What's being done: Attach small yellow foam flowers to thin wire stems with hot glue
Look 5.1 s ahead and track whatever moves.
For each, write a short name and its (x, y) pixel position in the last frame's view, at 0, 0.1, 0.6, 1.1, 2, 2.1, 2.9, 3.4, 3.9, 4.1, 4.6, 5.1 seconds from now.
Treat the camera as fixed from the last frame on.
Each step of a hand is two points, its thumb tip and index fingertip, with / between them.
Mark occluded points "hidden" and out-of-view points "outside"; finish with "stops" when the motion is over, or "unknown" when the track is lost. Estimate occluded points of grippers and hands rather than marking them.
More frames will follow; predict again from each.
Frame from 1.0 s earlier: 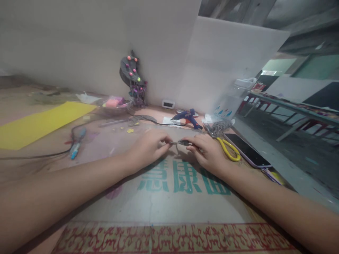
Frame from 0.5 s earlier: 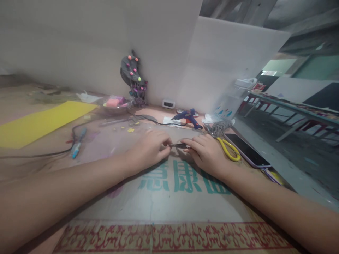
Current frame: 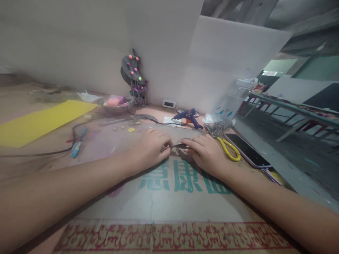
pink thread snips: (184, 147) (184, 146) (192, 137) (183, 158) (175, 169) stops
small yellow flower on wire stem: (173, 146) (173, 146) (175, 141) (174, 136) (174, 137) (172, 138) (171, 140) (172, 137) (173, 139) (174, 140) (172, 137) (172, 137)
left hand: (169, 148)/(170, 148) (169, 148)/(170, 148) (172, 144)/(169, 146) (172, 140)/(168, 143) (172, 140)/(168, 144) (172, 140)/(167, 145) (169, 134)/(169, 143) (171, 139)/(168, 145) (170, 141)/(168, 147) (170, 142)/(169, 149) (169, 140)/(169, 145) (170, 139)/(167, 146)
right hand: (186, 147)/(182, 143) (186, 147)/(182, 144) (192, 138)/(186, 130) (182, 160)/(175, 150) (177, 135)/(174, 139) (175, 135)/(173, 139) (173, 136)/(172, 142) (176, 132)/(172, 138) (179, 135)/(178, 141) (180, 133)/(179, 140) (175, 140)/(173, 142) (181, 133)/(180, 130)

